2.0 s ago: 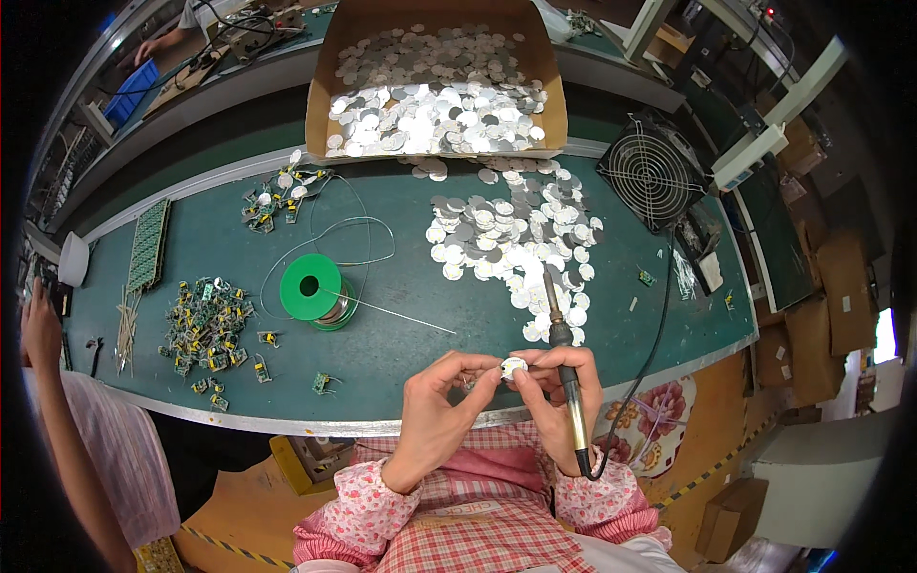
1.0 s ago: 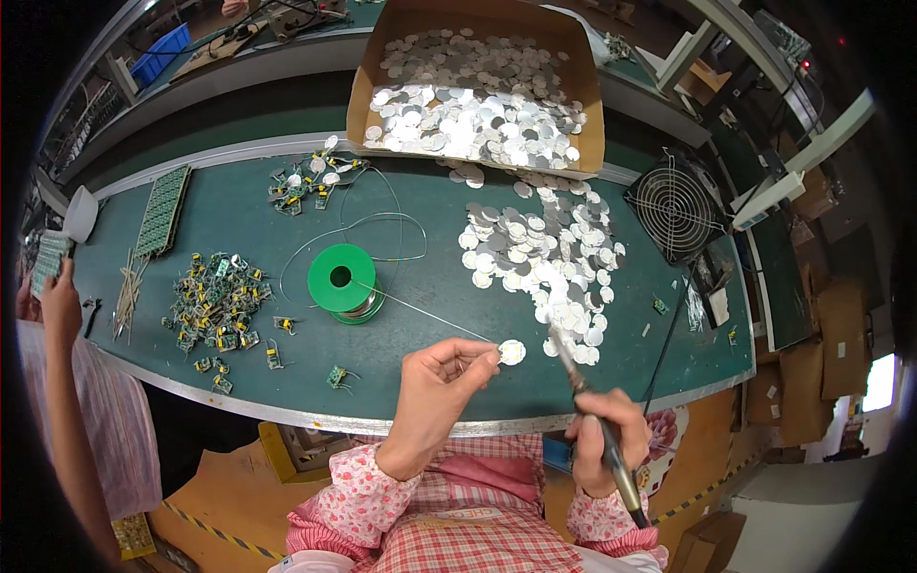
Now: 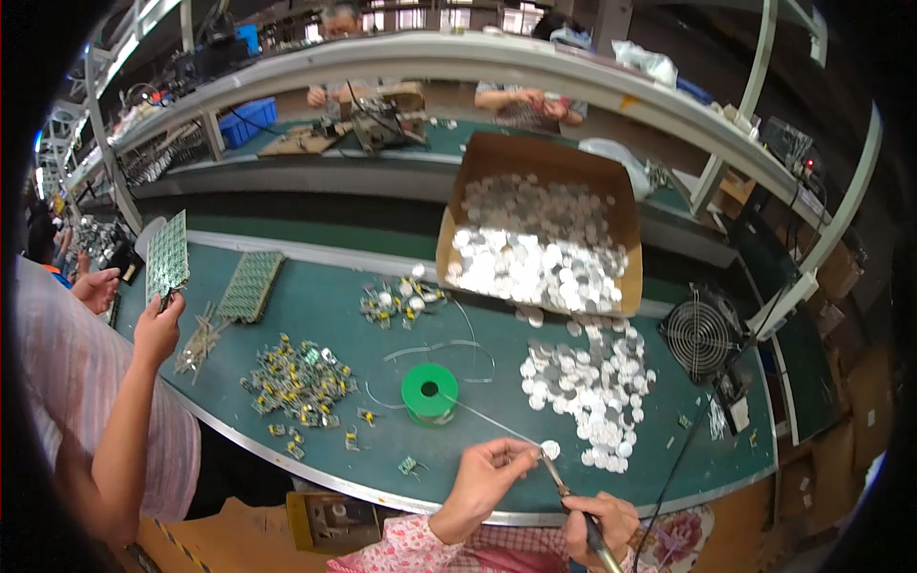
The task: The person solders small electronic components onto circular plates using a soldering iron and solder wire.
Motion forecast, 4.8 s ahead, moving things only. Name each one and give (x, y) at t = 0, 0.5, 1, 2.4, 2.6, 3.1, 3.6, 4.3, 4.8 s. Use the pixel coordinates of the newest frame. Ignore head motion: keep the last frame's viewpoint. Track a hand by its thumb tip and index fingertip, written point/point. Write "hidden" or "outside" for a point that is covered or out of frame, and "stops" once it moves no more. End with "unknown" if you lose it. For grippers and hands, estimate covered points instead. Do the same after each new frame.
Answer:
soldering iron: (585, 520) (611, 472) (642, 476) (595, 488) (596, 489) (612, 487) (598, 517) (595, 514) (621, 512)
small green circuit board with wires: (504, 458) (560, 482) (576, 490) (523, 502) (527, 501) (516, 483) (504, 458) (501, 462) (405, 323)
white round LED plate: (549, 450) (577, 471) (606, 488) (560, 491) (562, 490) (553, 468) (541, 438) (541, 442) (435, 299)
left hand: (533, 452)/(537, 450) (550, 472)/(548, 454) (607, 374)/(592, 341) (552, 501)/(547, 498) (554, 499)/(549, 493) (545, 476)/(545, 475) (531, 450)/(535, 451) (531, 454)/(534, 454) (432, 333)/(422, 321)
right hand: (574, 508)/(572, 497) (588, 474)/(602, 455) (615, 476)/(632, 459) (574, 487)/(585, 474) (573, 487)/(583, 473) (593, 485)/(603, 474) (592, 516)/(595, 501) (588, 516)/(590, 501) (618, 503)/(619, 492)

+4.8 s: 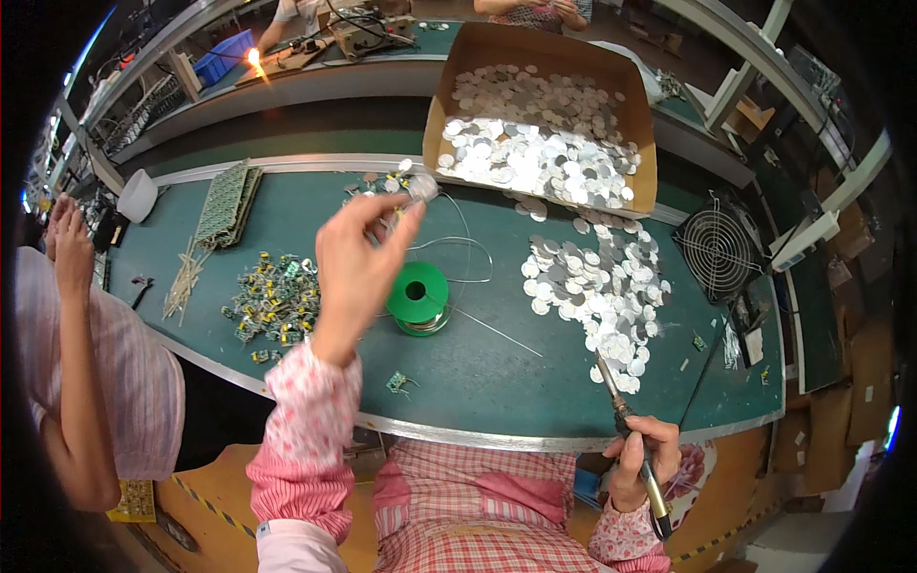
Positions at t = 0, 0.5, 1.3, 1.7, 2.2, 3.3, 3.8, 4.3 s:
soldering iron: (633, 441) (619, 419) (613, 416) (600, 421) (620, 399) (610, 413) (610, 413) (628, 405)
white round LED plate: (423, 188) (414, 211) stops
small green circuit board with wires: (397, 382) (396, 378) (552, 408) (563, 411) (539, 418) (527, 415) (525, 412) (512, 388)
white round LED plate: hidden hidden hidden hidden hidden (568, 411) (569, 410) (555, 383)
left hand: (417, 222)/(406, 211) (409, 387)/(408, 370) (539, 414)/(542, 399) (549, 411)/(558, 397) (545, 422)/(550, 410) (551, 411)/(548, 407) (551, 413)/(556, 403) (538, 387)/(543, 380)
right hand: (631, 431)/(632, 418) (613, 411)/(611, 393) (577, 409)/(597, 399) (570, 415)/(589, 404) (598, 386)/(606, 380) (579, 410)/(588, 396) (579, 408)/(590, 397) (602, 412)/(616, 381)

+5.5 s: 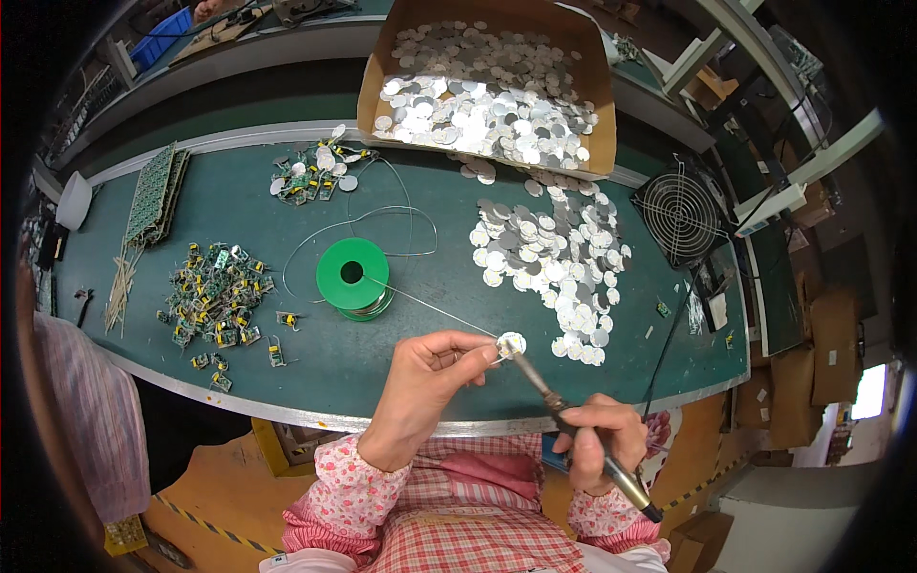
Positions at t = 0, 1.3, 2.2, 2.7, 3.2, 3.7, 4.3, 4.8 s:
soldering iron: (582, 428) (572, 386) (604, 384) (584, 427) (577, 427) (603, 424) (613, 413) (535, 400)
small green circuit board with wires: (461, 358) (482, 393) (469, 360) (454, 344) (454, 346) (470, 376) (305, 184) hidden
white round LED plate: (512, 345) (523, 386) (506, 346) (494, 322) (495, 324) (512, 359) (290, 193) (290, 193)
small green circuit board with wires: (287, 319) (287, 319) (287, 319) (287, 319) (287, 319) (287, 319) (378, 363) (460, 394)
left hand: (491, 350)/(494, 343) (511, 398)/(504, 390) (500, 363)/(499, 357) (488, 343)/(489, 337) (487, 344)/(489, 340) (496, 372)/(495, 367) (289, 310)/(279, 288) (452, 402)/(444, 381)
right hand: (577, 426)/(573, 408) (537, 387)/(546, 366) (574, 391)/(587, 369) (577, 430)/(571, 409) (563, 425)/(560, 404) (601, 425)/(596, 406) (617, 402)/(608, 386) (503, 402)/(513, 382)

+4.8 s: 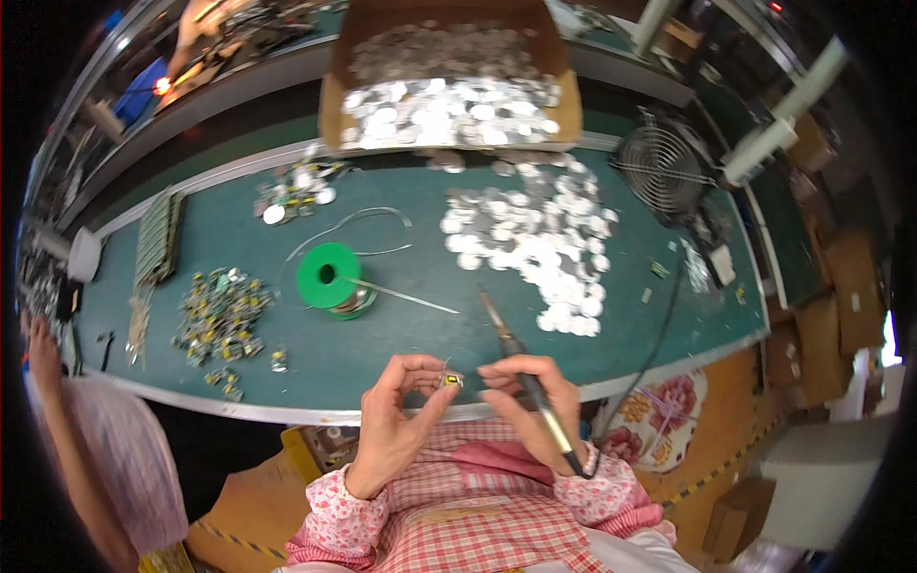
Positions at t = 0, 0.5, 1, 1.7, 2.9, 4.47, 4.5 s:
soldering iron: (527, 380) (581, 367) (586, 365) (562, 354) (575, 371) (555, 402) (555, 402)
small green circuit board with wires: (451, 380) (517, 384) (511, 390) (476, 376) (482, 381) (435, 340) (435, 340)
white round LED plate: hidden hidden hidden (540, 343) (526, 374) (485, 319) (485, 319)
left hand: (446, 389)/(435, 369) (516, 391)/(514, 369) (510, 398)/(510, 377) (497, 372)/(494, 366) (512, 376)/(509, 367) (465, 324)/(473, 321) (465, 324)/(472, 321)
right hand: (495, 384)/(502, 363) (545, 361)/(562, 348) (557, 353)/(570, 343) (545, 346)/(550, 333) (532, 373)/(548, 357) (538, 397)/(540, 380) (538, 397)/(540, 380)

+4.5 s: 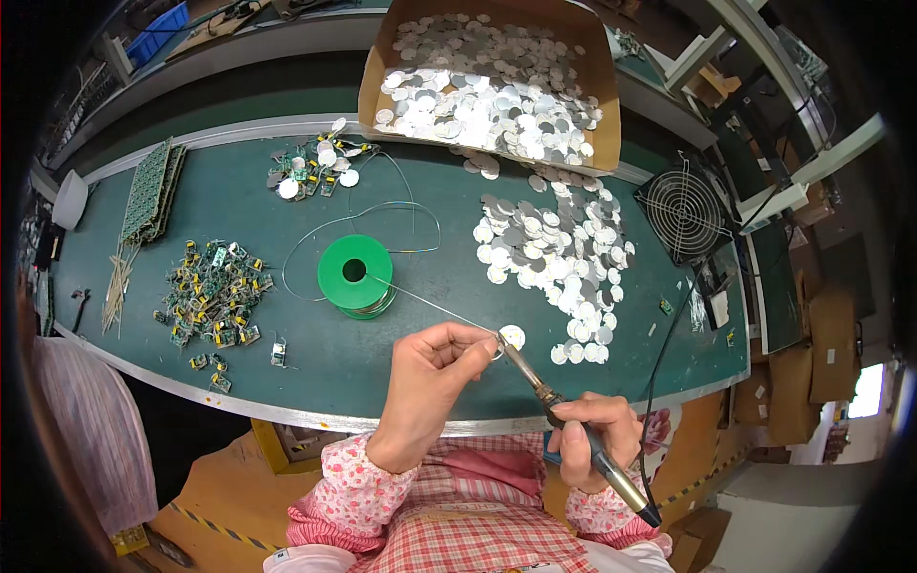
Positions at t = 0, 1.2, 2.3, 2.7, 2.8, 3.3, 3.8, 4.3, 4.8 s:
soldering iron: (576, 427) (570, 384) (560, 387) (603, 383) (610, 406) (584, 426) (576, 427) (612, 424) (601, 403)
small green circuit board with wires: (458, 352) (489, 390) (484, 385) (467, 355) (463, 347) (454, 336) (458, 337) (459, 367) hidden
white round LED plate: (512, 337) (525, 380) (513, 380) (502, 343) (499, 332) (492, 317) (496, 317) (506, 349) (315, 183)
small green circuit board with wires: (278, 352) (278, 352) (278, 352) (278, 352) (278, 352) (278, 352) (278, 352) (278, 352) (379, 379)
left hand: (491, 340)/(496, 337) (516, 398)/(509, 392) (508, 390)/(500, 386) (500, 364)/(499, 356) (497, 355)/(495, 347) (489, 340)/(488, 333) (491, 341)/(490, 336) (484, 368)/(482, 356) (281, 330)/(261, 313)
right hand: (559, 420)/(563, 404) (540, 383)/(555, 366) (531, 384)/(541, 374) (571, 382)/(583, 368) (585, 399)/(592, 384) (571, 424)/(574, 404) (564, 424)/(564, 402) (606, 410)/(603, 393) (600, 385)/(593, 371)

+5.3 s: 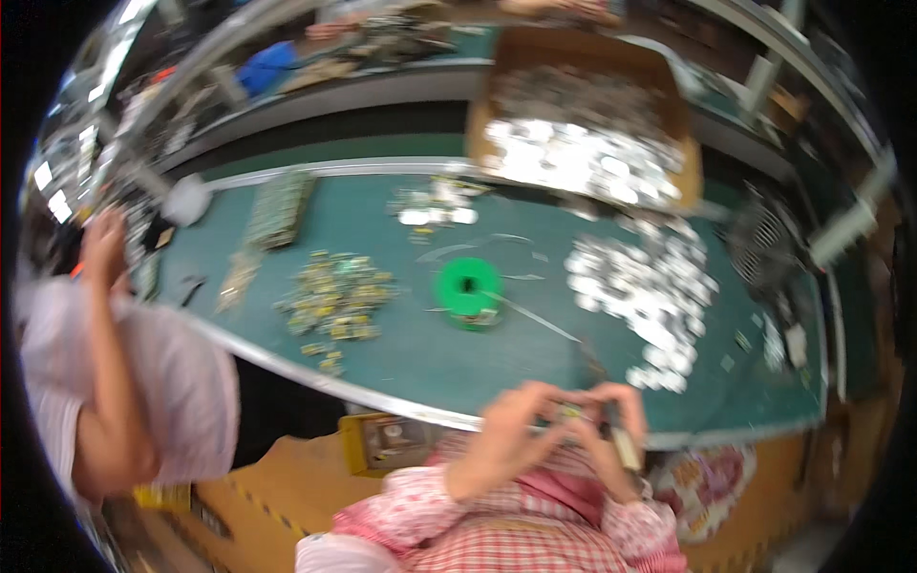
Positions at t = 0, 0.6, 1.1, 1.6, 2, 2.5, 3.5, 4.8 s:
soldering iron: (612, 415) (677, 420) (686, 403) (656, 390) (648, 386) (659, 404) (662, 417) (645, 441)
small green circuit board with wires: (569, 411) (571, 418) (573, 424) (554, 403) (550, 403) (572, 410) (553, 379) (542, 365)
white round LED plate: hidden hidden (638, 382) (625, 380) (625, 386) (621, 398) (596, 374) (586, 357)
left hand: (566, 423)/(552, 397) (631, 437)/(629, 424) (590, 431)/(593, 421) (575, 397)/(572, 397) (575, 399)/(570, 397) (600, 408)/(596, 403) (583, 376)/(587, 371) (572, 357)/(578, 355)
right hand: (576, 421)/(600, 395) (638, 424)/(661, 403) (657, 389)/(674, 383) (627, 397)/(640, 386) (625, 390)/(636, 376) (625, 399)/(641, 388) (640, 419)/(655, 389) (639, 430)/(641, 411)

